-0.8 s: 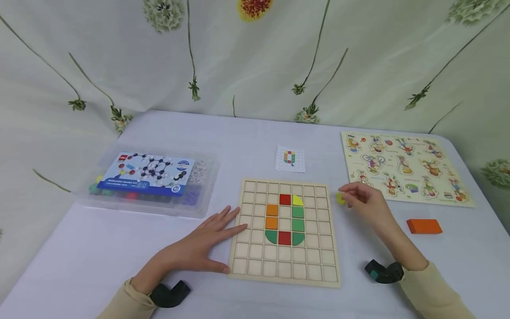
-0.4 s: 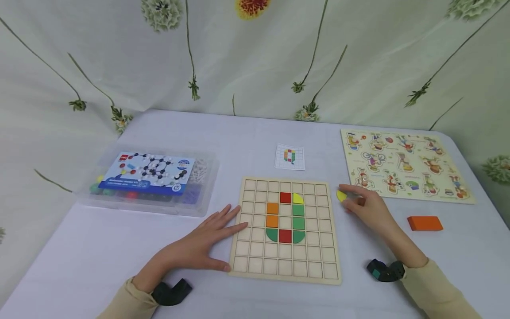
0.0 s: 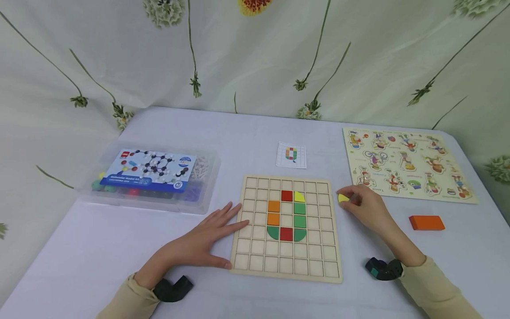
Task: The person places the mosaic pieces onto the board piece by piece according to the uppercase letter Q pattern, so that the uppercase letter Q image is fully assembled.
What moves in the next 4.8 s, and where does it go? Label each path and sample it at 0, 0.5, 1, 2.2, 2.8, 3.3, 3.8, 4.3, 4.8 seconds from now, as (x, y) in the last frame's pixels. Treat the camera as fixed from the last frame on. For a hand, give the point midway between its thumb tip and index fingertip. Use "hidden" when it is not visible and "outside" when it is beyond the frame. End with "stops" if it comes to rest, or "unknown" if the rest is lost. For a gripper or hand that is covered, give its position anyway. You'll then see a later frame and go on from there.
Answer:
yellow quarter-circle mosaic piece: (343, 198) (337, 194) (290, 180) (275, 195) stops
blue semicircle mosaic piece: hidden hidden hidden hidden (382, 265) (382, 263) (376, 263) (333, 235) (304, 242)
right hand: (330, 198) (324, 190) (283, 177) (265, 189) (353, 224) (368, 263) (367, 261) (323, 235) (296, 239)

